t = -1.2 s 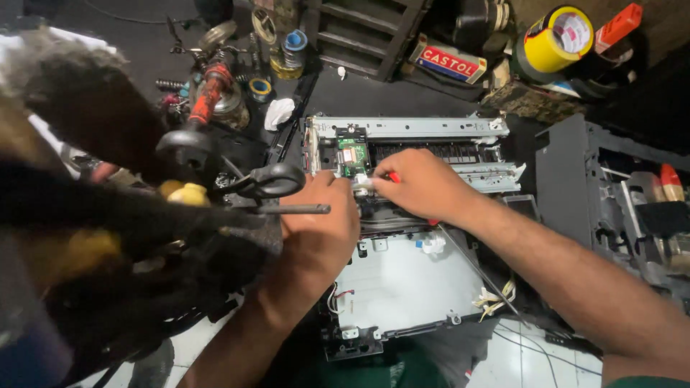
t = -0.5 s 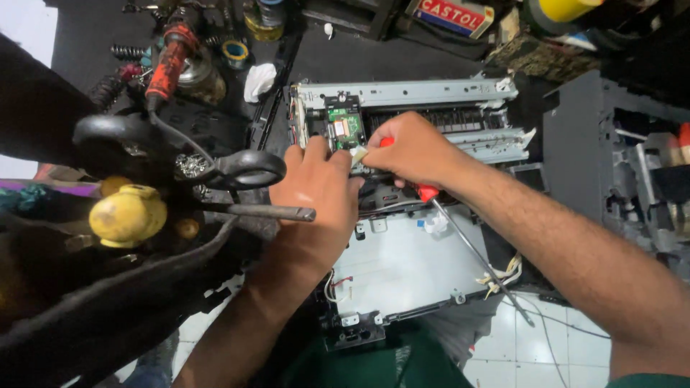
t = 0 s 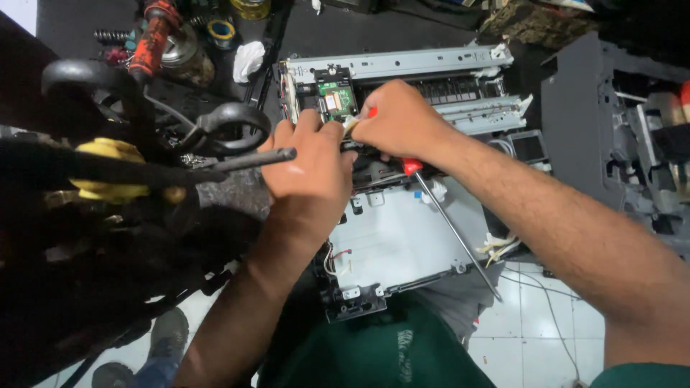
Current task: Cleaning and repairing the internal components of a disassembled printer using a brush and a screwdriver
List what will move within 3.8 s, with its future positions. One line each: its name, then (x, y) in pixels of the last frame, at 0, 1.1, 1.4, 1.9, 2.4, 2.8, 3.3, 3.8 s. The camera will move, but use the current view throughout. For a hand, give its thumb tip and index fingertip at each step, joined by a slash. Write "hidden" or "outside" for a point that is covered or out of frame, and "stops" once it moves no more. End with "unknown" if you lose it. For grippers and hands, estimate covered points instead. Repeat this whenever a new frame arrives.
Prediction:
red-handled screwdriver: (416, 172) (583, 241) (590, 247) (611, 88) outside (555, 35) outside (518, 193)
left hand: (349, 158)/(336, 139) (348, 163)/(336, 138) (360, 162)/(335, 132) (334, 142)/(326, 125) (367, 136)/(387, 146) (397, 176)/(381, 183) (294, 238)/(306, 237) unknown
right hand: (351, 134)/(359, 136) (498, 196)/(499, 191) (496, 207)/(504, 208) outside outside (458, 115)/(415, 130) outside (511, 156)/(555, 93)

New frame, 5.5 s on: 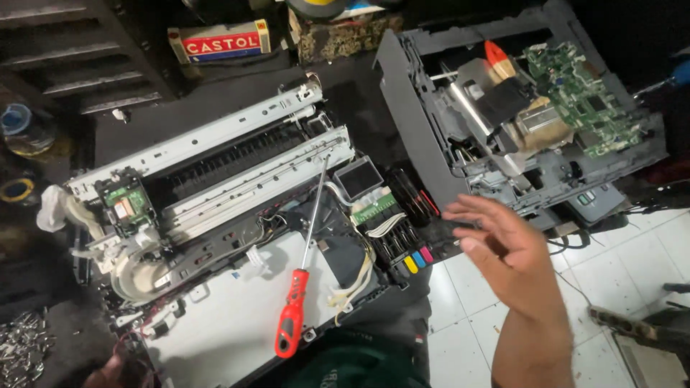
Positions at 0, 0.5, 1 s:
right hand: (464, 239)/(458, 198) (453, 186)/(455, 169) (451, 186)/(451, 167)

